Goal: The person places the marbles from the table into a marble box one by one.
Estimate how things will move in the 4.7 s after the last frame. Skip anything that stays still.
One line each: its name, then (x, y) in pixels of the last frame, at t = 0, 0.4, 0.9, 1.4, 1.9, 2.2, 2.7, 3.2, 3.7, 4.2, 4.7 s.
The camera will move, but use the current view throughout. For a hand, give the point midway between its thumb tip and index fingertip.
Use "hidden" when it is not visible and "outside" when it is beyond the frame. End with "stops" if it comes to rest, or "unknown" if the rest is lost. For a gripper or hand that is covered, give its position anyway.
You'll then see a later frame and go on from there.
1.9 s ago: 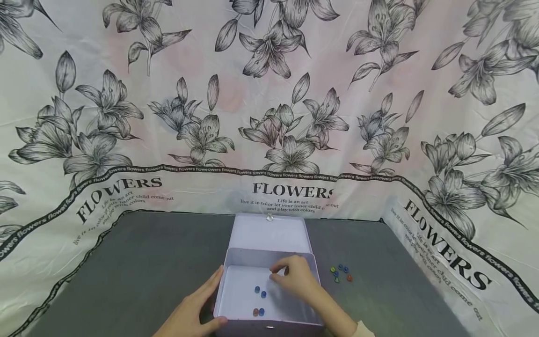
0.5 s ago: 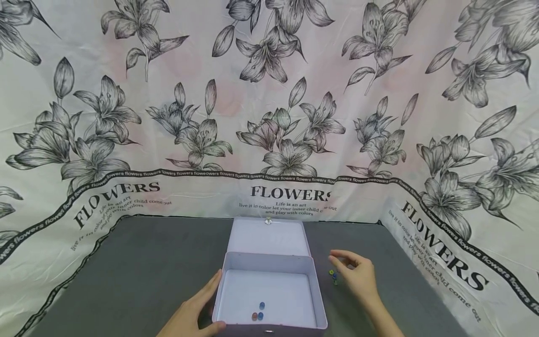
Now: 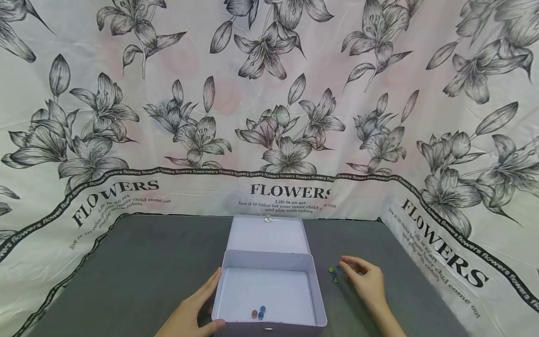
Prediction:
red-brown marble: hidden hidden hidden (350, 278) (349, 277) (349, 274) (345, 264) (331, 253) (299, 246) (285, 246) (271, 246)
right hand: (344, 260) (346, 264) (343, 271) (352, 273) (352, 272) (352, 269) (347, 261) (333, 252) (303, 247) (288, 246) (276, 245)

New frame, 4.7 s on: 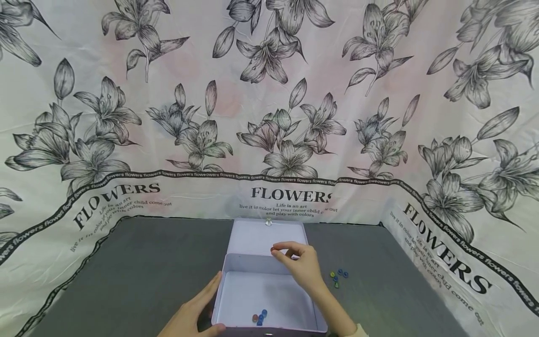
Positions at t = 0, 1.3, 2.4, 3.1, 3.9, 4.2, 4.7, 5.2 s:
red-brown marble: (272, 249) (269, 284) (260, 316) stops
right hand: (276, 248) (272, 285) (281, 253) (319, 253) (340, 269) (343, 273) (350, 272) (349, 274)

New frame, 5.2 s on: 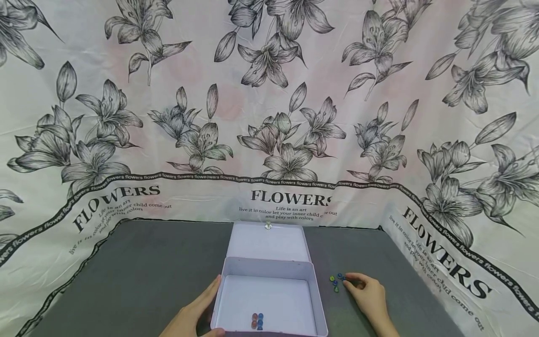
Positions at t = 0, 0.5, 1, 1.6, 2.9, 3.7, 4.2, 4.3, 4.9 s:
blue marble: (344, 278) (344, 276) (342, 265) (329, 262) (279, 266) (273, 297) (273, 308) outside outside
right hand: (347, 278) (347, 274) (345, 264) (328, 258) (279, 258) (275, 289) (276, 291) (276, 287) (284, 261)

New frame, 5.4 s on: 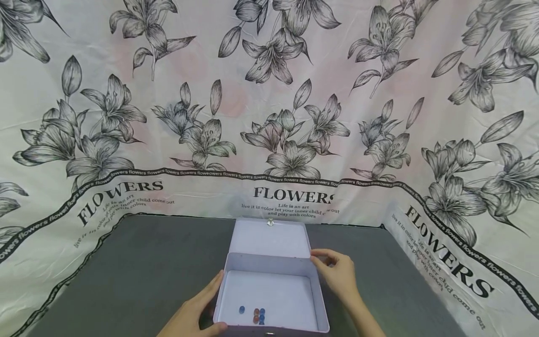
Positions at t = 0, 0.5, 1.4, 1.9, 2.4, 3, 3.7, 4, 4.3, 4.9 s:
blue marble: (337, 280) (337, 280) (339, 278) (341, 276) (339, 270) (335, 259) (303, 252) (287, 251) (279, 249) (272, 260)
right hand: (315, 254) (340, 264) (341, 274) (344, 275) (342, 269) (339, 259) (307, 251) (291, 250) (283, 249) (275, 261)

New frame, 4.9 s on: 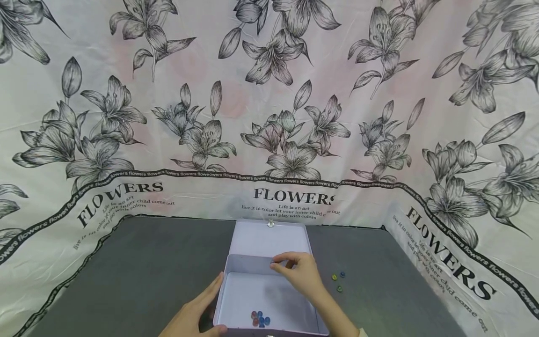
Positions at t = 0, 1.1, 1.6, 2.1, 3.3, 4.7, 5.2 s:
blue marble: (272, 262) (269, 294) (259, 307) stops
green marble: (339, 288) (339, 288) (339, 288) hidden hidden (341, 284) (344, 266)
right hand: (275, 263) (275, 294) (280, 267) (318, 255) (330, 283) (344, 282) (346, 264)

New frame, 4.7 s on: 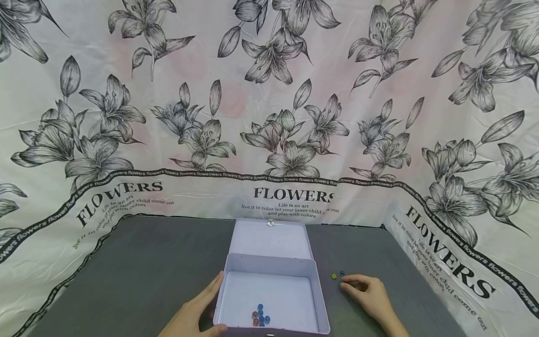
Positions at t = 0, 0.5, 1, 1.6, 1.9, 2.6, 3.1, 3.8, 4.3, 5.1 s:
green marble: (341, 283) (344, 265) (335, 261) (291, 251) (277, 250) (271, 253) (266, 273) (269, 293) (255, 316) (255, 316)
right hand: (344, 281) (345, 263) (339, 260) (296, 252) (282, 250) (274, 252) (268, 271) (272, 291) (271, 276) (314, 250)

